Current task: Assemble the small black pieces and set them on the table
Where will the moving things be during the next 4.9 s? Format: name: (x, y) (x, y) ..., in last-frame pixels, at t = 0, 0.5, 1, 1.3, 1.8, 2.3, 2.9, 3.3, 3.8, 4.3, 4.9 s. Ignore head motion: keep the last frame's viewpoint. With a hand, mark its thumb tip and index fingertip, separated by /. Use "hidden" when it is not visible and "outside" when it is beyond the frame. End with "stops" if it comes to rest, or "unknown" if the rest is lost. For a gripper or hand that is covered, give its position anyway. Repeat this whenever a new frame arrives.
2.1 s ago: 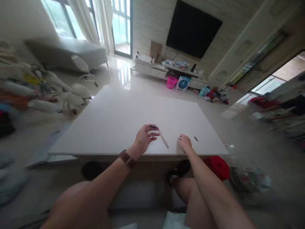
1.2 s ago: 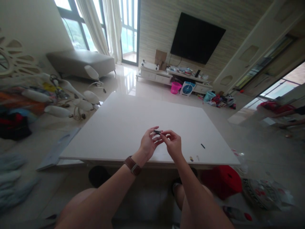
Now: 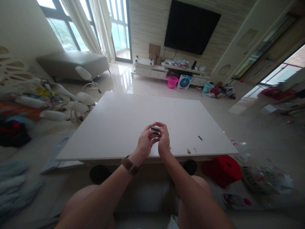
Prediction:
clear razor cartridge holder: (155, 132) (157, 134) (158, 135) (158, 136) stops
left hand: (155, 132)/(156, 125) (159, 134)/(158, 128) (160, 136)/(159, 130) (160, 137)/(160, 130) (161, 136)/(160, 132) stops
right hand: (161, 128)/(157, 124) (162, 129)/(158, 127) (162, 129)/(159, 129) (162, 129)/(159, 129) (161, 130)/(160, 130) stops

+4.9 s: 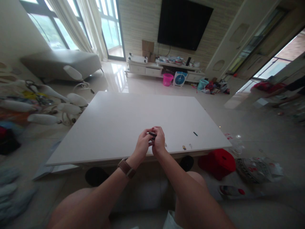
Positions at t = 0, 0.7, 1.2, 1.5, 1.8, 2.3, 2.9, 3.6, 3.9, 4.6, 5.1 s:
clear razor cartridge holder: (152, 136) (152, 136) (152, 136) (153, 137) (153, 136) (154, 137) (146, 129) (147, 128) (146, 129) (139, 122) (143, 126)
small black razor cartridge: (152, 134) (152, 134) (152, 134) hidden hidden hidden (146, 129) (147, 128) (146, 129) (139, 123) (142, 126)
small black razor cartridge: (195, 134) (195, 134) (195, 134) (195, 134) (195, 134) (195, 134) (195, 134) (181, 129) (176, 127) (149, 122) (143, 129)
left hand: (153, 137)/(155, 131) (153, 137)/(154, 131) (154, 137)/(155, 131) (155, 134)/(155, 132) (155, 135)/(155, 132) (155, 134)/(155, 131) (145, 124)/(147, 121) (146, 124)/(149, 121) (145, 125)/(148, 122) (136, 119)/(139, 116) (140, 123)/(144, 119)
right hand: (155, 129)/(155, 129) (155, 129)/(154, 129) (155, 129)/(154, 129) (155, 129)/(154, 130) (154, 129)/(154, 130) (155, 129)/(155, 130) (197, 119)/(196, 117) (194, 138)/(192, 136) (177, 128)/(176, 125) (150, 124)/(150, 123) (143, 132)/(143, 131)

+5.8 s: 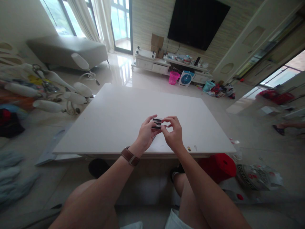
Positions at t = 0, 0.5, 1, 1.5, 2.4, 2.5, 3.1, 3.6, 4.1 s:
clear razor cartridge holder: (157, 123) (157, 123) (158, 124) (157, 125) (157, 125) (157, 125) (153, 125) (156, 125) (123, 141)
small black razor cartridge: (157, 124) (157, 123) (158, 124) (157, 125) (157, 125) (156, 125) (153, 124) (156, 125) (122, 141)
small black razor cartridge: (157, 127) (158, 127) (159, 128) (159, 128) (158, 129) (158, 129) (152, 128) (156, 128) (122, 144)
left hand: (158, 125)/(157, 115) (159, 126)/(157, 114) (161, 128)/(158, 115) (161, 128)/(158, 117) (160, 129)/(158, 118) (160, 129)/(158, 118) (152, 118)/(156, 119) (153, 122)/(153, 121) (162, 134)/(161, 125)
right hand: (164, 126)/(162, 122) (163, 125)/(161, 119) (163, 125)/(161, 121) (162, 126)/(161, 121) (161, 126)/(160, 122) (161, 126)/(160, 122) (156, 131)/(157, 121) (156, 130)/(157, 122) (125, 143)/(124, 136)

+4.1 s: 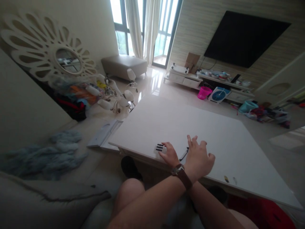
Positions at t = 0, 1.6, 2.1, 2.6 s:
clear razor cartridge holder: (160, 148) (134, 134) stops
small black razor cartridge: (160, 148) (134, 134) stops
small black razor cartridge: (159, 150) (133, 136) stops
black razor handle: (184, 154) hidden hidden (142, 138)
left hand: (211, 154)/(207, 145) (194, 148)/(201, 136) unknown

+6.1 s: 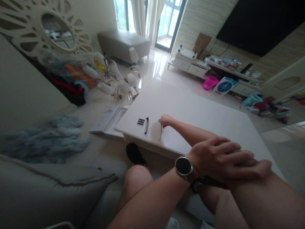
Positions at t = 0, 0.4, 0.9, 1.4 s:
left hand: (243, 171)/(261, 174) (242, 170)/(256, 169) (243, 171)/(256, 169) (243, 171)/(259, 173)

